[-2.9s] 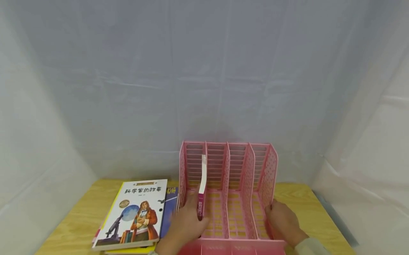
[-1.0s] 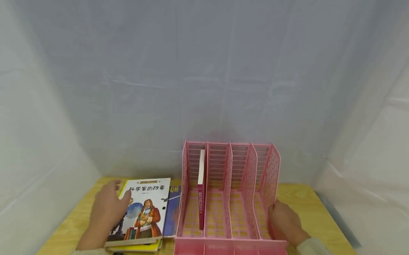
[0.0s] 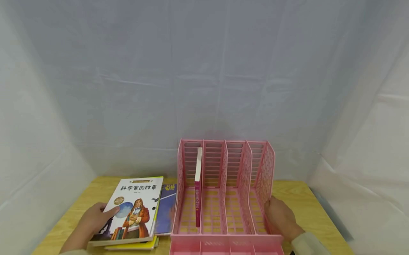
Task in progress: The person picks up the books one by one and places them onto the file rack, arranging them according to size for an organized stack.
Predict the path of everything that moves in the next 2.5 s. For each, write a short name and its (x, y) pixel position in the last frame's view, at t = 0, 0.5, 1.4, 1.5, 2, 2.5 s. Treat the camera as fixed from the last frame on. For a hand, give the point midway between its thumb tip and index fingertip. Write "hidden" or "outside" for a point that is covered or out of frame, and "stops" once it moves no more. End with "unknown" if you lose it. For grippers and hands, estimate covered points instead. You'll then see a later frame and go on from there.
white book with scientist illustration: (129, 204) (123, 198) (124, 183) (123, 182) (131, 167) (150, 174)

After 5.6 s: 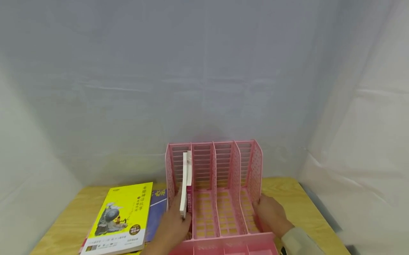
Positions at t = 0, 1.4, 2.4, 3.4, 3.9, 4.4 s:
left hand: (182, 196) (186, 194) (121, 189) (106, 219) unknown

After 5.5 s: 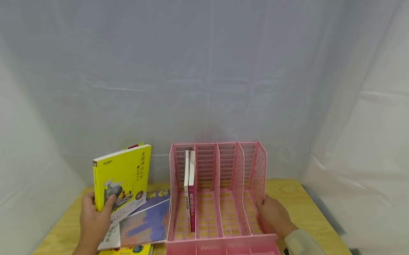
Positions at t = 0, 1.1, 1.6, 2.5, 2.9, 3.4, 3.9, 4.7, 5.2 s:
yellow book with white band: (123, 186) (117, 192) (109, 174) (169, 175) (174, 184) (182, 189) (187, 189) stops
left hand: (104, 188) (115, 197) (118, 180) (169, 188) (175, 196) (182, 196) stops

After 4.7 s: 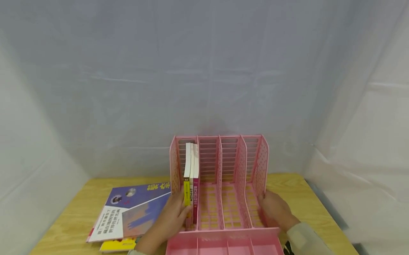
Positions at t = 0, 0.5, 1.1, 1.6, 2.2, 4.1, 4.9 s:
thin purple and white art book: (133, 211) (133, 211) (133, 211) (133, 211) (134, 210) hidden (134, 193)
left hand: (183, 192) (183, 192) (177, 188) (108, 203) (106, 220) unknown

